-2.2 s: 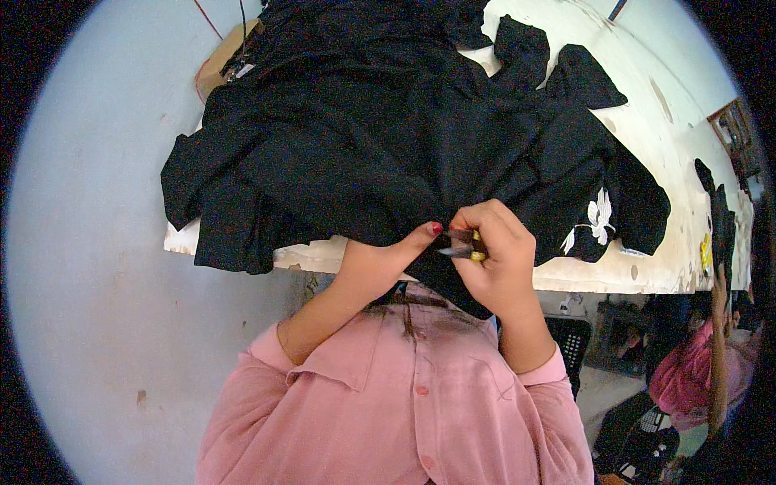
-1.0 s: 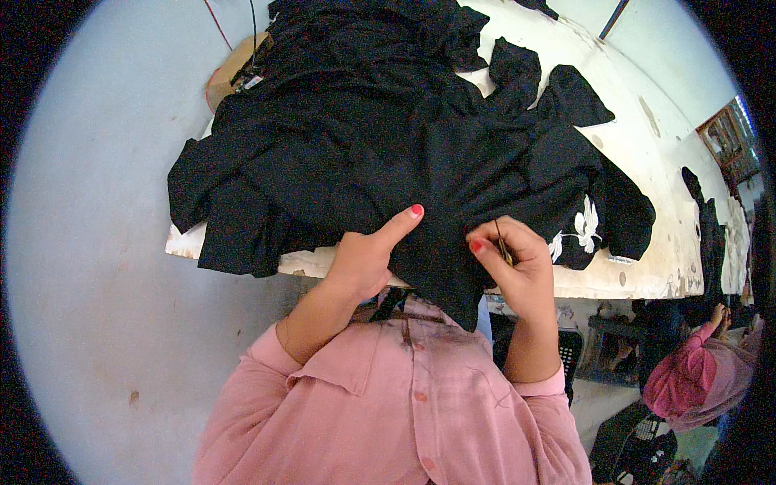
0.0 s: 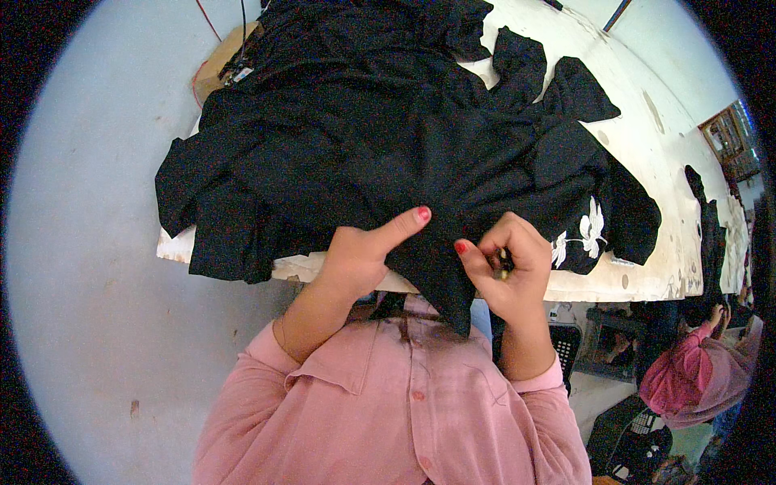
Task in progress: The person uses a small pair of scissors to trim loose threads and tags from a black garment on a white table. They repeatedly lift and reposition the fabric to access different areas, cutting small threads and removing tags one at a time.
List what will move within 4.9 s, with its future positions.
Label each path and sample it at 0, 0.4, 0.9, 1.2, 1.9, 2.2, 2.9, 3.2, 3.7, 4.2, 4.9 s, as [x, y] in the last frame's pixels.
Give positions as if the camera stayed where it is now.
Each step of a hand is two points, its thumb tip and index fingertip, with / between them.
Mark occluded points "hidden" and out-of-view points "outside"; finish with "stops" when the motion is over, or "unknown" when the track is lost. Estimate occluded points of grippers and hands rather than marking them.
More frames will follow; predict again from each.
black button-up shirt with white label: [400, 176] [405, 165] [401, 166] [402, 159] [393, 149] [393, 151] [404, 148] [405, 151] [405, 156] [412, 150] [405, 146]
small yellow-handled thread scissors: [501, 263] [530, 262] [656, 220] [538, 207] [473, 221] [477, 226] [466, 253] [486, 237] [476, 269] [473, 254] [475, 218]
left hand: [402, 245]/[409, 212] [288, 144]/[308, 130] [250, 135]/[248, 128] [393, 163]/[401, 142] [432, 187]/[426, 184] [428, 173]/[428, 150] [445, 191]/[462, 149] [433, 185]/[455, 164] [442, 196]/[446, 174] [456, 228]/[465, 209] [453, 222]/[460, 180]
right hand: [455, 255]/[476, 243] [528, 257]/[530, 224] [634, 195]/[635, 190] [509, 193]/[517, 175] [472, 227]/[475, 198] [476, 235]/[475, 210] [469, 237]/[460, 206] [454, 231]/[456, 207] [468, 236]/[466, 224] [462, 222]/[460, 220] [482, 234]/[488, 194]

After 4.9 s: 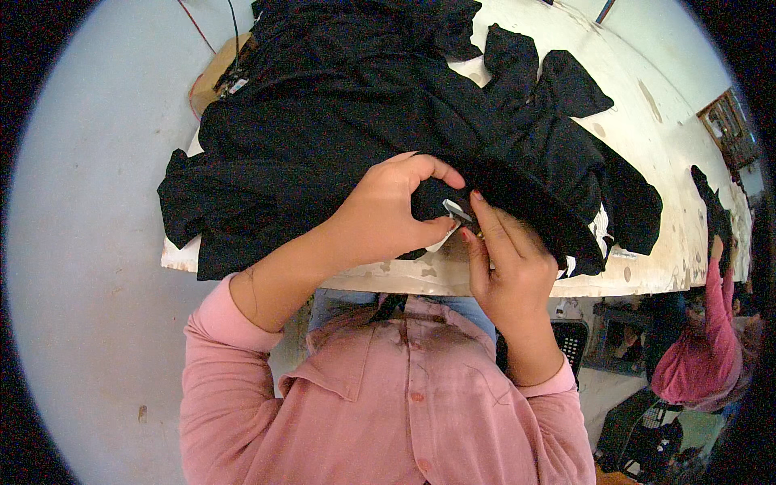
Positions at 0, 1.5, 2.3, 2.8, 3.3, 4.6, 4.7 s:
black button-up shirt with white label: [394, 152] [385, 152] [385, 151] [376, 157] [384, 146] stops
small yellow-handled thread scissors: [466, 218] [458, 217] [466, 261] [467, 234] [458, 230] stops
left hand: [444, 224]/[449, 182] [442, 226]/[449, 185] [391, 216]/[402, 193] [389, 186]/[406, 179] [419, 224]/[419, 173] [412, 222]/[426, 143] [412, 219]/[425, 140]
right hand: [474, 234]/[478, 194] [473, 234]/[469, 200] [466, 254]/[458, 221] [430, 232]/[440, 205] [452, 232]/[443, 199] [449, 230]/[438, 202] [447, 237]/[441, 201]

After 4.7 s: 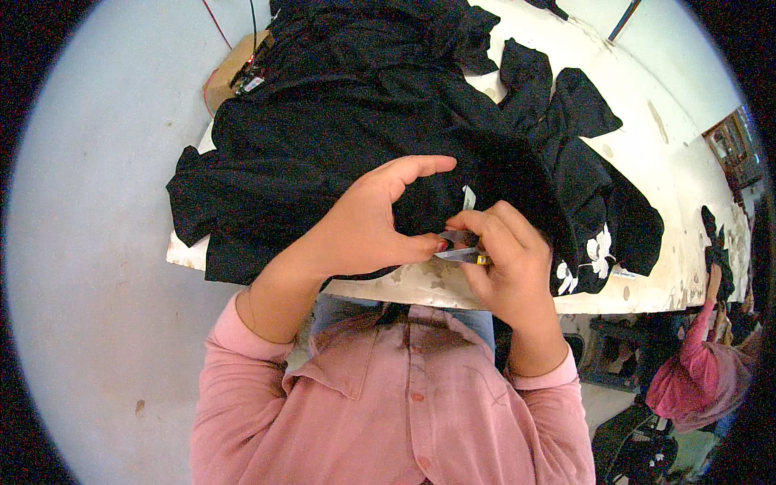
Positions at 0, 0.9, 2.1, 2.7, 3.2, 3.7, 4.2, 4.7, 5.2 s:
small yellow-handled thread scissors: [467, 249] [500, 238] [459, 234] [459, 232] [456, 229] [524, 239] [540, 196] [590, 164] [505, 197]
left hand: [428, 234]/[446, 157] [441, 249]/[441, 222] [438, 241]/[443, 190] [438, 243]/[442, 187] [440, 241]/[447, 189] [434, 254]/[447, 191] [347, 228]/[369, 155] [230, 122]/[226, 107] [434, 200]/[441, 178]
right hand: [461, 253]/[458, 219] [469, 235]/[484, 189] [468, 242]/[465, 209] [464, 243]/[462, 212] [459, 241]/[456, 210] [501, 225]/[523, 186] [512, 188]/[529, 168] [565, 157]/[555, 156] [491, 208]/[503, 177]

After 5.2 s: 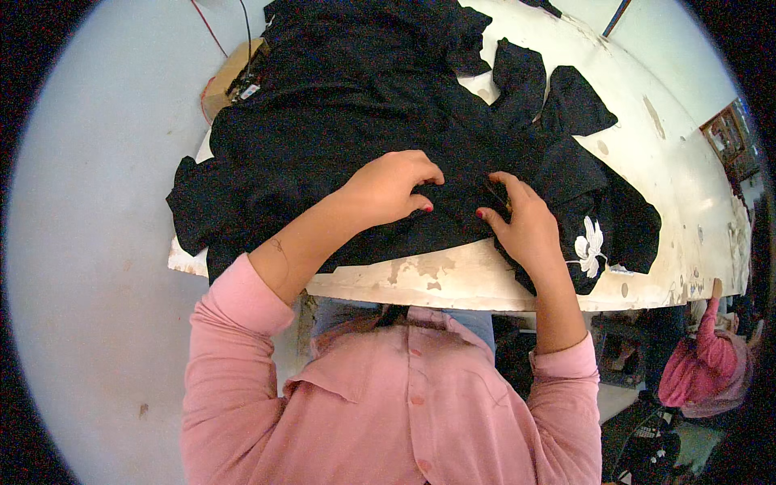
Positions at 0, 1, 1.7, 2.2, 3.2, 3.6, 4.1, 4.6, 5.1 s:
black button-up shirt with white label: [394, 170] [392, 177] [376, 170] [365, 179] [365, 179] [364, 178] [376, 217] stops
small yellow-handled thread scissors: [501, 198] [500, 208] [447, 180] [514, 188] [553, 194] [564, 200] [575, 276] [482, 258] [486, 258]
left hand: [430, 202]/[436, 181] [423, 152]/[424, 161] [427, 151]/[430, 154] [339, 189]/[332, 163] [293, 149]/[298, 154] [323, 179]/[315, 154] [260, 287]/[269, 271] [395, 276]/[384, 238] [370, 252]/[364, 238]
right hand: [487, 209]/[498, 178] [487, 215]/[493, 176] [457, 183]/[451, 175] [495, 216]/[511, 166] [522, 198]/[551, 167] [540, 191]/[560, 170] [559, 297]/[556, 263] [462, 284]/[477, 237] [458, 283]/[479, 236]

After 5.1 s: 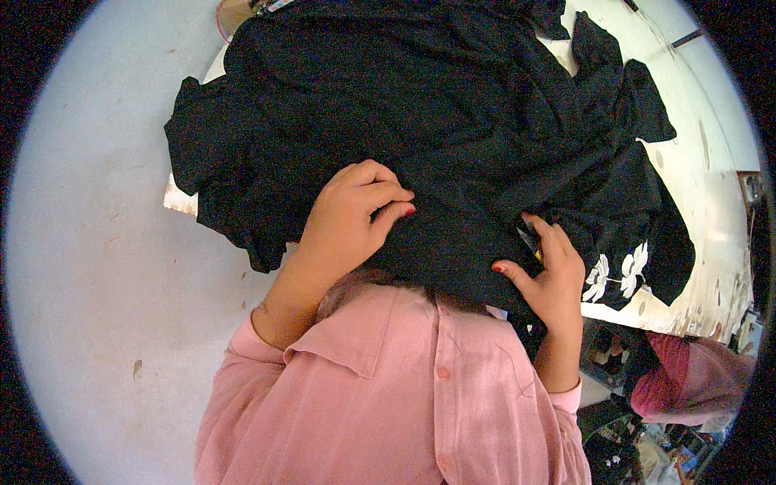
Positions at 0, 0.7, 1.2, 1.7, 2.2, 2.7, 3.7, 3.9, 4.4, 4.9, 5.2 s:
black button-up shirt with white label: [412, 164] [392, 159] [387, 157] [391, 159] [392, 155] [380, 157] [429, 116] [435, 116] [450, 105] [449, 100] [447, 98]
small yellow-handled thread scissors: [531, 245] [490, 259] [465, 220] [461, 249] [514, 218] [471, 233] [603, 162] [598, 155] [617, 155] [566, 147] [609, 162]
left hand: [406, 211]/[401, 194] [337, 241]/[341, 285] [388, 251]/[394, 225] [406, 249]/[406, 222] [411, 240]/[399, 207] [332, 194]/[329, 164] [482, 142]/[471, 100] [518, 125]/[508, 80] [490, 122]/[518, 118] [497, 145]/[520, 134] [513, 143]/[526, 121]
right hand: [495, 264]/[528, 218] [471, 256]/[473, 233] [429, 221]/[438, 206] [441, 241]/[443, 221] [493, 227]/[491, 232] [452, 230]/[453, 218] [556, 154]/[565, 118] [530, 134]/[543, 126] [580, 153]/[608, 91] [559, 168]/[575, 120] [562, 148]/[592, 94]

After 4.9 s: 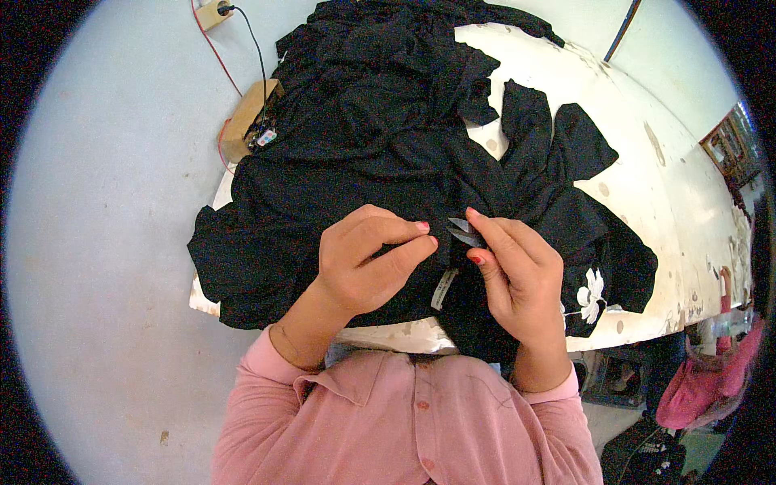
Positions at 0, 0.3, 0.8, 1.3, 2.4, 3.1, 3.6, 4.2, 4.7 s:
black button-up shirt with white label: [394, 218] [392, 217] [432, 224] [416, 165] [432, 197] [401, 196] [384, 210] [377, 215] [378, 212]
small yellow-handled thread scissors: [470, 235] [505, 234] [646, 227] [680, 110] [535, 314] [451, 326] [486, 303] [483, 257] [463, 268]
left hand: [421, 249]/[430, 240] [432, 245]/[432, 231] [221, 185]/[222, 162] [126, 139]/[94, 110] [322, 184]/[335, 160] [408, 212]/[428, 217] [428, 236]/[424, 226] [432, 266]/[422, 233] [437, 278]/[426, 237]
right hand: [470, 251]/[472, 214] [469, 237]/[479, 191] [617, 219]/[625, 200] [648, 106]/[646, 81] [526, 285]/[535, 294] [428, 342]/[427, 313] [486, 300]/[475, 277] [476, 280]/[474, 231] [444, 269]/[439, 248]

